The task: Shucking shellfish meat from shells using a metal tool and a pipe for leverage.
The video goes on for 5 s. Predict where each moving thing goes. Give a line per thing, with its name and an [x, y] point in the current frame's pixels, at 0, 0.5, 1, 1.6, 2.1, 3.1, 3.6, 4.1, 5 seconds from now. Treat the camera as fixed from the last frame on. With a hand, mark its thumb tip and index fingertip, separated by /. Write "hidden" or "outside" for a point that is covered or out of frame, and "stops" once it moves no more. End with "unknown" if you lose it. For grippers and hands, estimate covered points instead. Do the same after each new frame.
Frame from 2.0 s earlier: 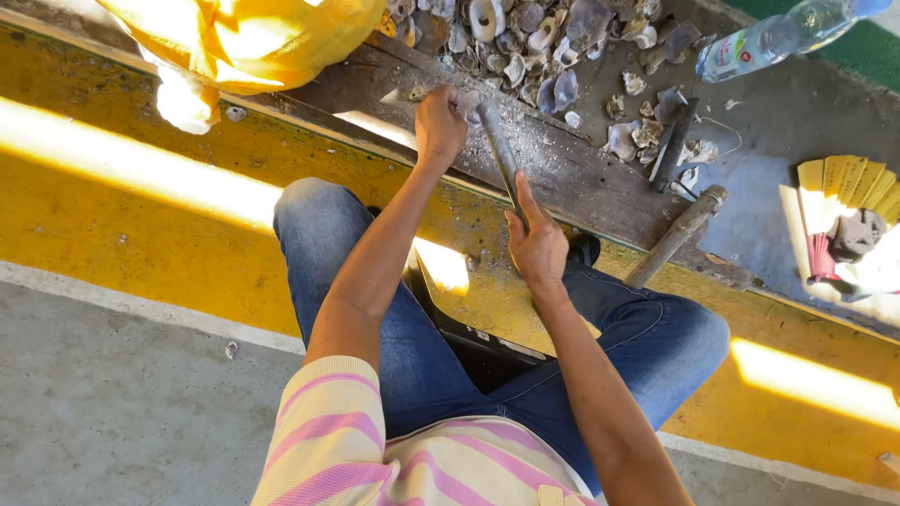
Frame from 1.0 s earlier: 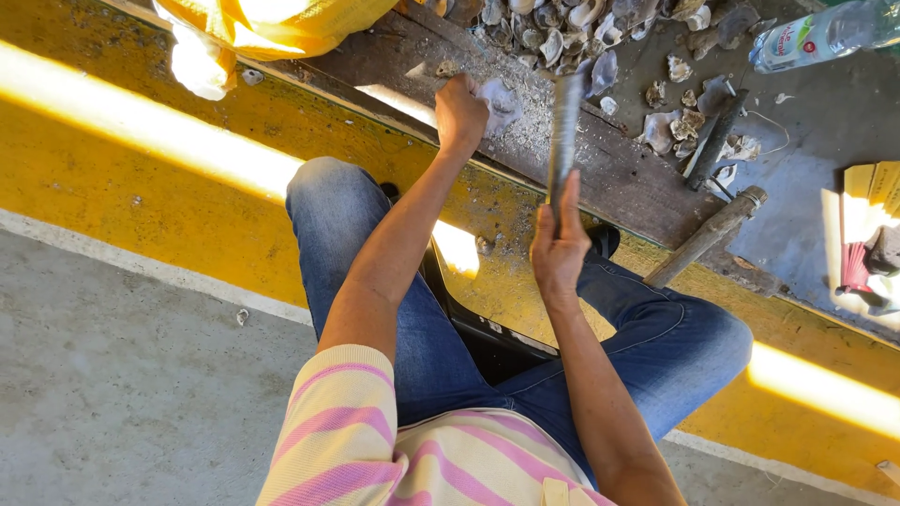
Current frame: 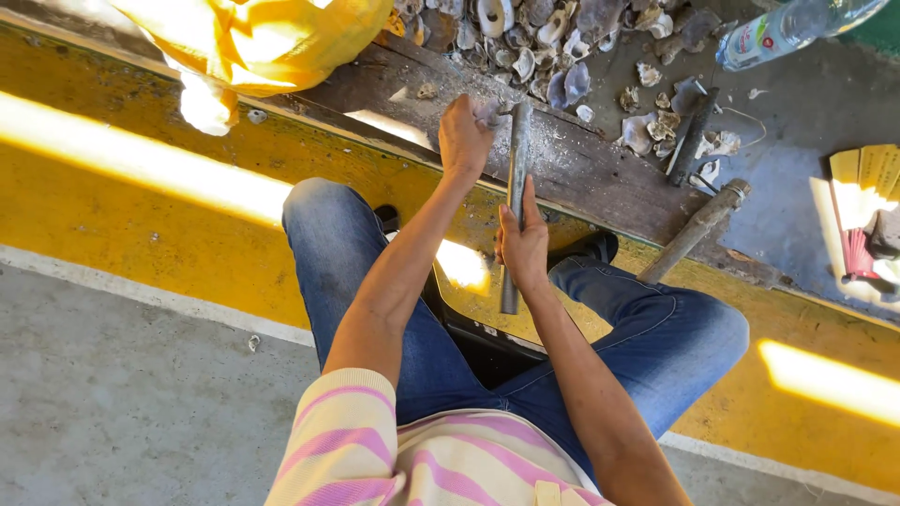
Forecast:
metal pipe tool with spike: [515, 207] [550, 180] [629, 183] [617, 187] [526, 177] [520, 210] [525, 206] [555, 186] [521, 211]
pale lavender shell: [487, 112] [499, 74] hidden hidden hidden hidden hidden hidden hidden
small brownish shell: hidden hidden hidden [517, 66] [473, 122] [489, 123] [484, 118] [486, 101] [484, 126]
left hand: [483, 120]/[476, 115] [463, 73]/[469, 55] [442, 4]/[439, 0] [505, 73]/[509, 67] [454, 121]/[458, 114] [471, 124]/[475, 119] [471, 122]/[471, 112] [470, 108]/[471, 105] [470, 128]/[471, 123]
right hand: [506, 212]/[532, 177] [548, 212]/[568, 177] [605, 203]/[643, 167] [593, 210]/[633, 178] [519, 210]/[543, 174] [508, 219]/[534, 184] [514, 220]/[539, 181] [543, 215]/[571, 179] [512, 220]/[534, 186]

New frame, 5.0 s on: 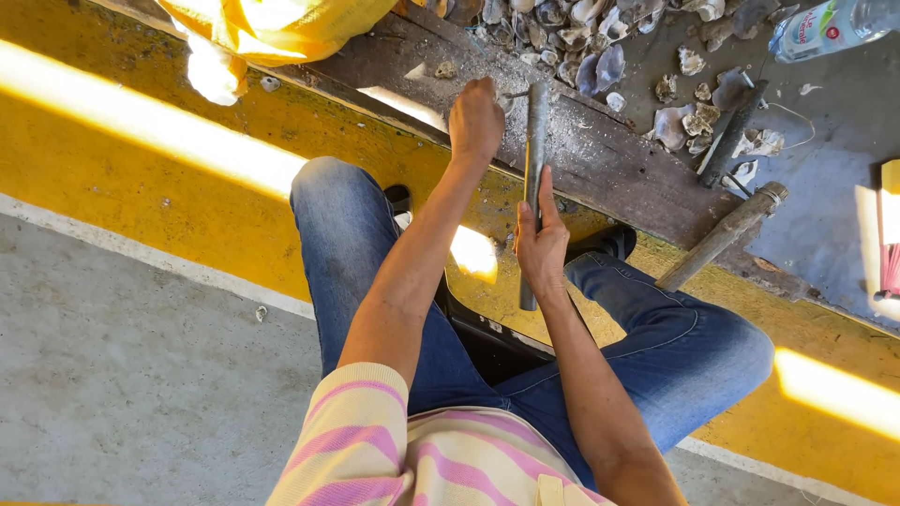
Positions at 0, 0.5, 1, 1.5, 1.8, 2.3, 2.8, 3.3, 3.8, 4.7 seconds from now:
metal pipe tool with spike: [533, 194] [652, 168] [685, 150] [675, 142] [626, 161] [578, 179] [549, 175] [546, 170] [564, 149] [552, 151]
small white shell: hidden hidden hidden outside [519, 56] [506, 93] [509, 88] [509, 97] [514, 85] [511, 88]
left hand: [487, 104]/[489, 99] outside [575, 10]/outside outside [506, 66]/[525, 47] [493, 107]/[482, 91] [492, 87]/[488, 86] [488, 85]/[490, 77] [488, 85]/[494, 76] [485, 88]/[495, 85]
right hand: [522, 203]/[548, 169] [624, 190]/[671, 158] [656, 168]/[708, 144] [650, 166]/[694, 140] [607, 181]/[647, 147] [565, 201]/[594, 162] [544, 192]/[564, 159] [543, 188]/[562, 154] [550, 187]/[576, 155] [544, 186]/[570, 149]

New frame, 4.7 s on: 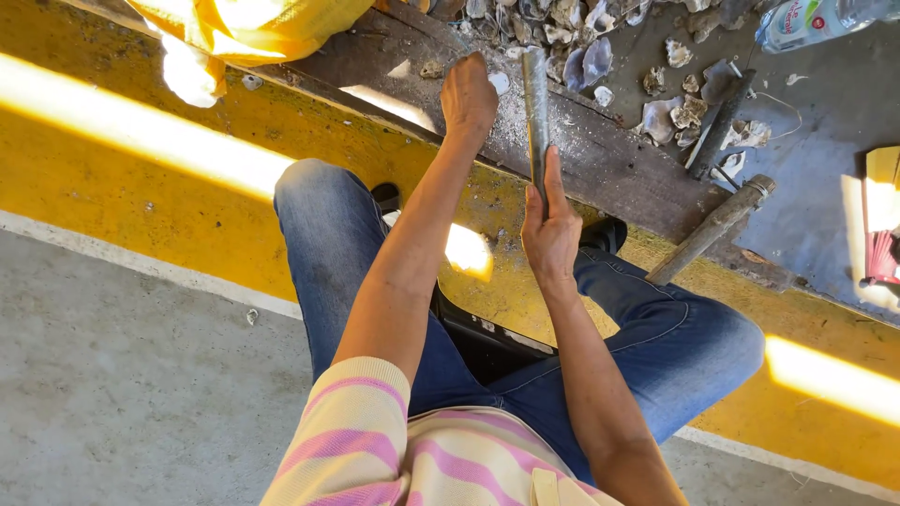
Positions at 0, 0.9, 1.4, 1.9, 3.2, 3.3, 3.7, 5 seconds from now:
metal pipe tool with spike: [540, 152] [538, 161] [552, 188] [622, 169] [750, 203] [762, 194] [774, 183] [774, 192]
small white shell: [498, 83] [501, 76] [500, 55] [497, 26] hidden hidden hidden hidden
large grey oyster shell: outside outside outside outside outside outside outside [572, 12]
left hand: [470, 83]/[480, 80] [485, 63]/[493, 49] [506, 68]/[512, 61] [479, 12]/[482, 8] [626, 77]/[651, 60] [616, 72]/[635, 63] [589, 57]/[594, 49] outside
right hand: [533, 188]/[559, 150] [527, 183]/[550, 146] [552, 183]/[569, 154] [608, 183]/[646, 143] [741, 205]/[787, 177] [748, 201]/[795, 172] [756, 195]/[804, 166] [751, 205]/[806, 171]

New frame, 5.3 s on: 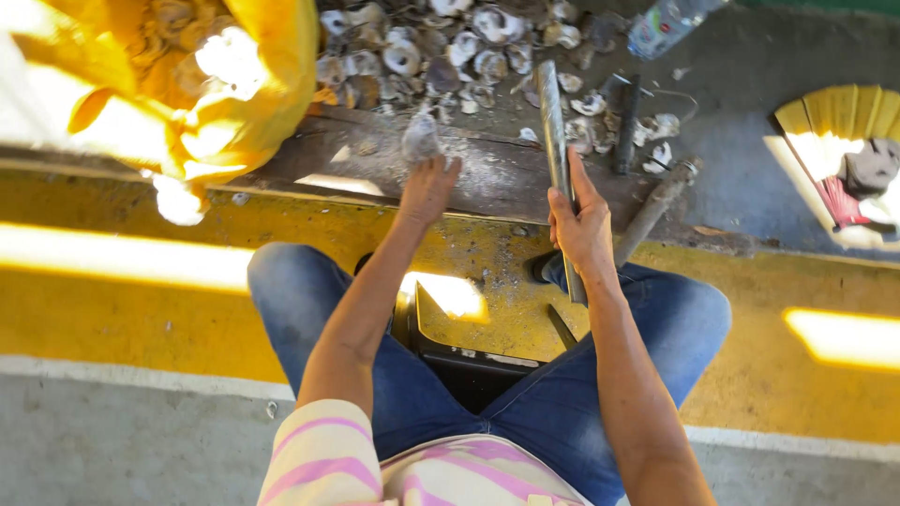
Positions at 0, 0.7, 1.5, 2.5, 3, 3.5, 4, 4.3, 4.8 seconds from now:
metal pipe tool with spike: [561, 180] [480, 206] [465, 186] [484, 190] [538, 176] [569, 173] [527, 180] [449, 201] [446, 197]
large grey oyster shell: [420, 138] [428, 127] [421, 126] [417, 120] hidden hidden hidden hidden hidden
round purple shell: [442, 73] [442, 73] [442, 73] [442, 73] [442, 73] [454, 57] [413, 120] [398, 153] [396, 150]
left hand: [437, 179]/[455, 157] [411, 140]/[400, 143] [399, 137]/[388, 150] [400, 139]/[394, 138] [272, 60]/[248, 55] [440, 71]/[435, 35] [407, 116]/[409, 98] [390, 149]/[384, 141] [377, 143]/[379, 146]
right hand: [552, 192]/[573, 148] [483, 228]/[493, 190] [468, 217]/[477, 180] [481, 216]/[494, 178] [528, 193]/[554, 155] [556, 185]/[586, 155] [515, 200]/[540, 162] [456, 226]/[462, 187] [453, 227]/[459, 189]

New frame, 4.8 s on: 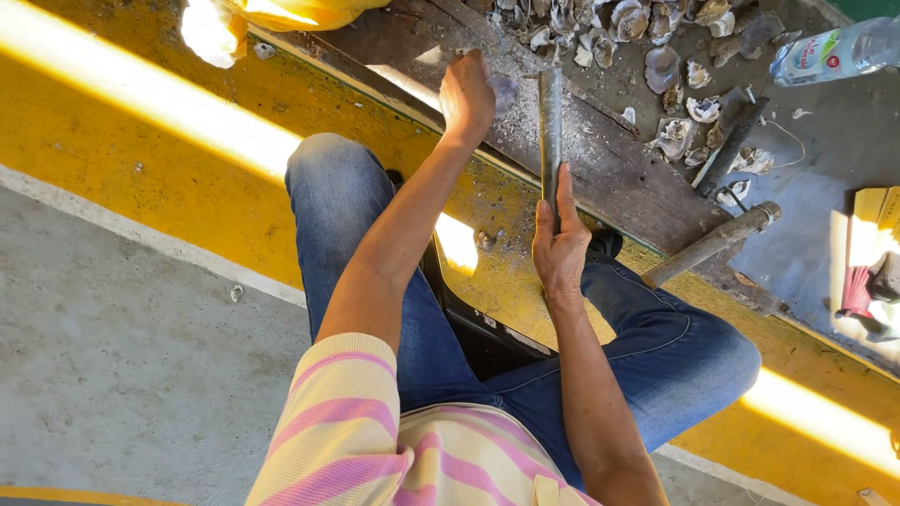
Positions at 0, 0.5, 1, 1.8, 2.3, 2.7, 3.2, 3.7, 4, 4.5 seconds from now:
metal pipe tool with spike: [550, 169] [571, 164] [541, 194] [538, 209] [540, 204] [573, 184] [611, 192] [640, 180] [670, 174] [671, 164]
round purple shell: [499, 91] [509, 92] [503, 90] [514, 94] [515, 87] [544, 50] outside hidden hidden hidden
left hand: [481, 75]/[481, 78] [482, 77]/[489, 77] [493, 88]/[483, 80] [510, 101]/[509, 100] [508, 91]/[504, 91] [521, 65]/[527, 61] outside outside outside outside
right hand: [541, 202]/[568, 167] [549, 208]/[573, 174] [534, 205]/[561, 172] [535, 207]/[557, 181] [538, 200]/[560, 175] [558, 196]/[594, 161] [597, 202]/[636, 167] [627, 187]/[663, 159] [657, 180]/[693, 159] [661, 171]/[691, 154]

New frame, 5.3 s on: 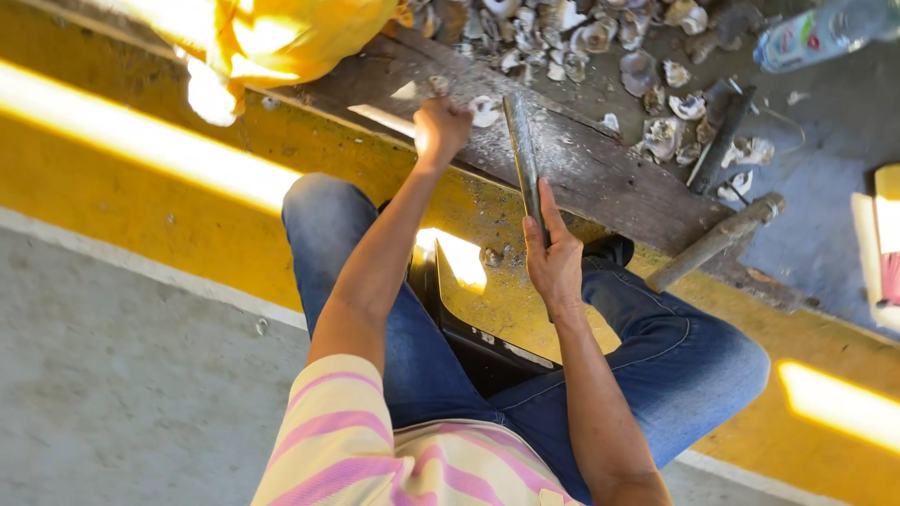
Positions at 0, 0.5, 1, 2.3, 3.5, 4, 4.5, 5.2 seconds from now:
metal pipe tool with spike: [529, 190] [526, 180] [517, 198] [518, 205] [582, 220] [628, 213] [668, 194] [687, 153]
white cupped oyster shell: [484, 110] [484, 110] [490, 115] [488, 103] [540, 75] [511, 48] hidden hidden
left hand: [466, 111]/[464, 116] [467, 113]/[455, 119] [471, 117]/[462, 113] [474, 119]/[476, 118] [526, 89]/[525, 86] [496, 56]/[497, 48] outside [578, 26]/outside
right hand: [530, 215]/[551, 178] [525, 214]/[544, 179] [513, 212]/[529, 183] [505, 215]/[535, 179] [568, 234]/[604, 194] [605, 228]/[656, 190] [646, 200]/[696, 175] [667, 161]/[708, 142]

